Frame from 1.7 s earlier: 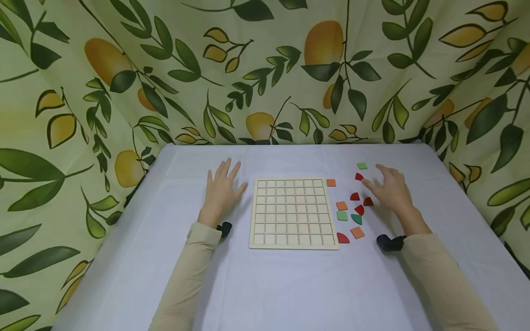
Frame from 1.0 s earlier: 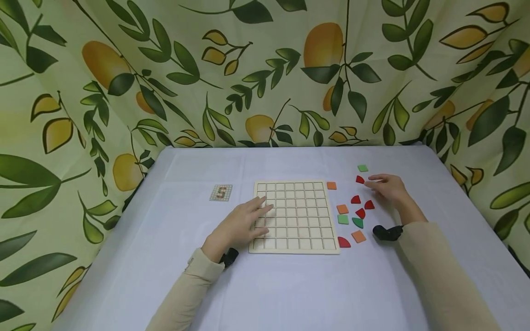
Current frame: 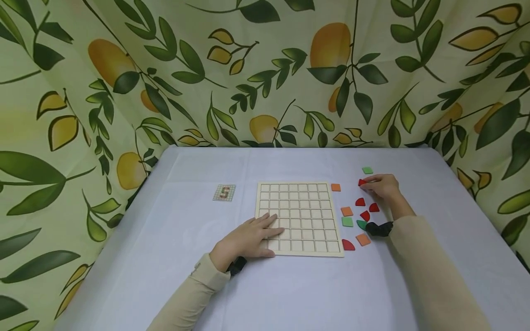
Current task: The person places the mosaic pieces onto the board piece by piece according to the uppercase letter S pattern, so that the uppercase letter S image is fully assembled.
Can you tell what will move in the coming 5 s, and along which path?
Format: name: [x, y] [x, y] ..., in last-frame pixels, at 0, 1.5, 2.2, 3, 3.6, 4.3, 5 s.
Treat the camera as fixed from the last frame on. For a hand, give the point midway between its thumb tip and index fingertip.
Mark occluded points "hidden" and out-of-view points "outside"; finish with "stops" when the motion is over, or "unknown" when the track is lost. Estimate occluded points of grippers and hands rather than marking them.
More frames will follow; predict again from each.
red quarter-circle mosaic piece: [362, 183] [322, 192] [309, 194] [302, 195] stops
right hand: [370, 184] [327, 194] [313, 195] [306, 197] [306, 196] [312, 194] [331, 192]

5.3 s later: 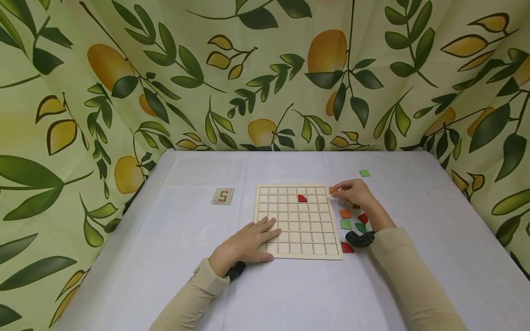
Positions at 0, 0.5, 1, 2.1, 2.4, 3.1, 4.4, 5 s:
orange square mosaic piece: [334, 190] [334, 190] [334, 191] [331, 189] [327, 190] [315, 193] [298, 197] [295, 197]
right hand: [336, 192] [341, 190] [342, 191] [339, 190] [335, 191] [321, 194] [304, 199] [300, 198]

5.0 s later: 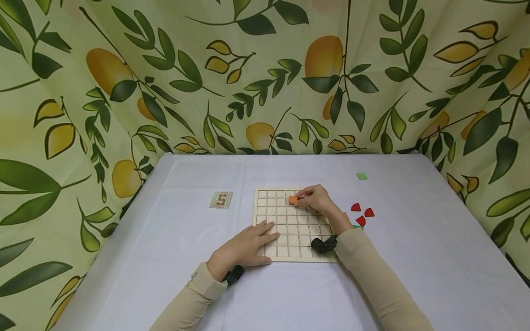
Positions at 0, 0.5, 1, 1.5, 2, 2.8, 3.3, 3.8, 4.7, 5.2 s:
right hand: [298, 201] [296, 202] [296, 202] [296, 202] [297, 201] [304, 198] [310, 198] [319, 200] [339, 203] [349, 202]

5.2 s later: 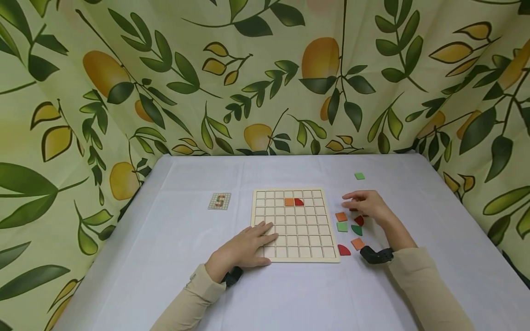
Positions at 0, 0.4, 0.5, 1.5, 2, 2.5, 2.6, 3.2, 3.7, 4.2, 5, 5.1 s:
red quarter-circle mosaic piece: hidden hidden hidden [353, 207] [354, 207] [351, 206] [350, 205] [345, 203] [341, 201] [335, 201] [324, 201] [323, 200]
right hand: [347, 202] [352, 204] [355, 205] [360, 207] [361, 208] [357, 206] [356, 206] [352, 203] [348, 202] [342, 201] [330, 201] [329, 201]

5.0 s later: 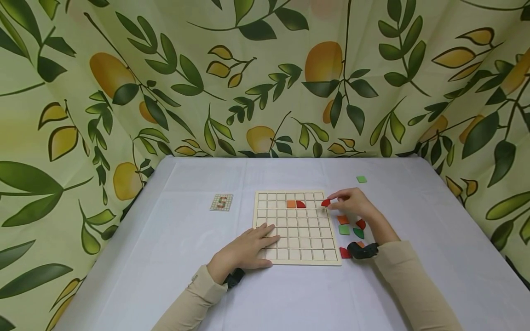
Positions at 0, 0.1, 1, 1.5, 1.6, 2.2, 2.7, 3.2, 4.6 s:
red quarter-circle mosaic piece: [326, 203] [324, 202] [313, 203] [305, 201] [304, 202] [296, 203] [290, 203] [284, 202] [281, 204]
right hand: [332, 203] [331, 203] [319, 204] [311, 203] [309, 203] [301, 204] [294, 204] [288, 203] [285, 205]

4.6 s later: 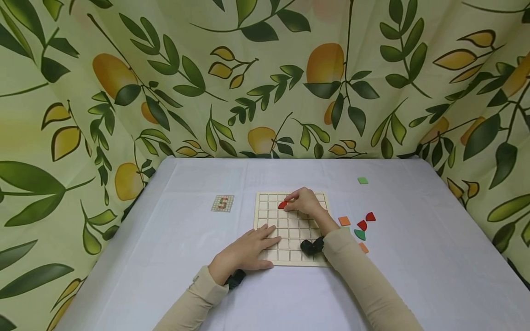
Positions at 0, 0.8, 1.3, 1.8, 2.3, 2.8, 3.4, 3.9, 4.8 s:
right hand: [287, 206] [293, 204] [299, 203] [306, 203] [315, 207] [325, 209] [339, 212] [349, 216] [353, 233]

